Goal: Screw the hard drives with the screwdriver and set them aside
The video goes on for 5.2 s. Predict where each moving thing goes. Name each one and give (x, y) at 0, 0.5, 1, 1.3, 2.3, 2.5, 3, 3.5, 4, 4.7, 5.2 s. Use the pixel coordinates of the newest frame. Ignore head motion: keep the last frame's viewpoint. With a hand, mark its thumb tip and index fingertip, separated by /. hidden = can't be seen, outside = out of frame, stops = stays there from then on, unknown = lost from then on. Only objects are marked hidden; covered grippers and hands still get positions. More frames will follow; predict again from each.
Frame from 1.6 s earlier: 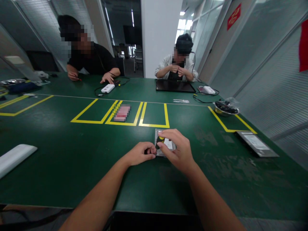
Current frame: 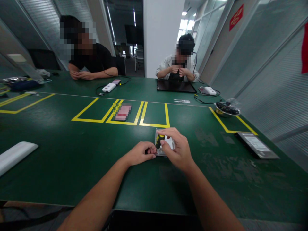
right hand: (161, 142)/(157, 134) (159, 143)/(157, 133) (158, 143)/(159, 135) (161, 142)/(160, 133) (161, 139)/(160, 130) (158, 140)/(159, 131) (157, 140)/(158, 132) (156, 140)/(159, 133) (156, 140)/(154, 131) (156, 141)/(155, 131) (163, 141)/(161, 129)

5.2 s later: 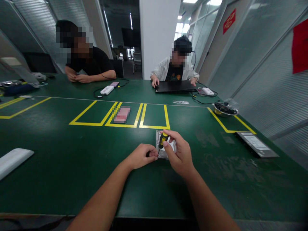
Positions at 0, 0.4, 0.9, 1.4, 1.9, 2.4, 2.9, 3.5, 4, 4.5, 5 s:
yellow and black screwdriver: (163, 141) (169, 139) (168, 140) (164, 141) stops
right hand: (166, 143)/(164, 131) (173, 142)/(174, 129) (172, 142)/(172, 130) (168, 144)/(167, 133) stops

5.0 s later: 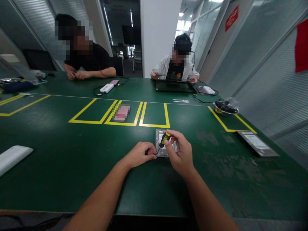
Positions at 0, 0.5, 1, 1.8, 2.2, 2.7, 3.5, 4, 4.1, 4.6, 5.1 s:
right hand: (167, 143)/(167, 131) (168, 143)/(167, 132) (168, 143)/(167, 132) (168, 143)/(167, 132) (167, 144)/(167, 132) (167, 145)/(166, 134) (163, 147)/(159, 135) (162, 144)/(158, 135) stops

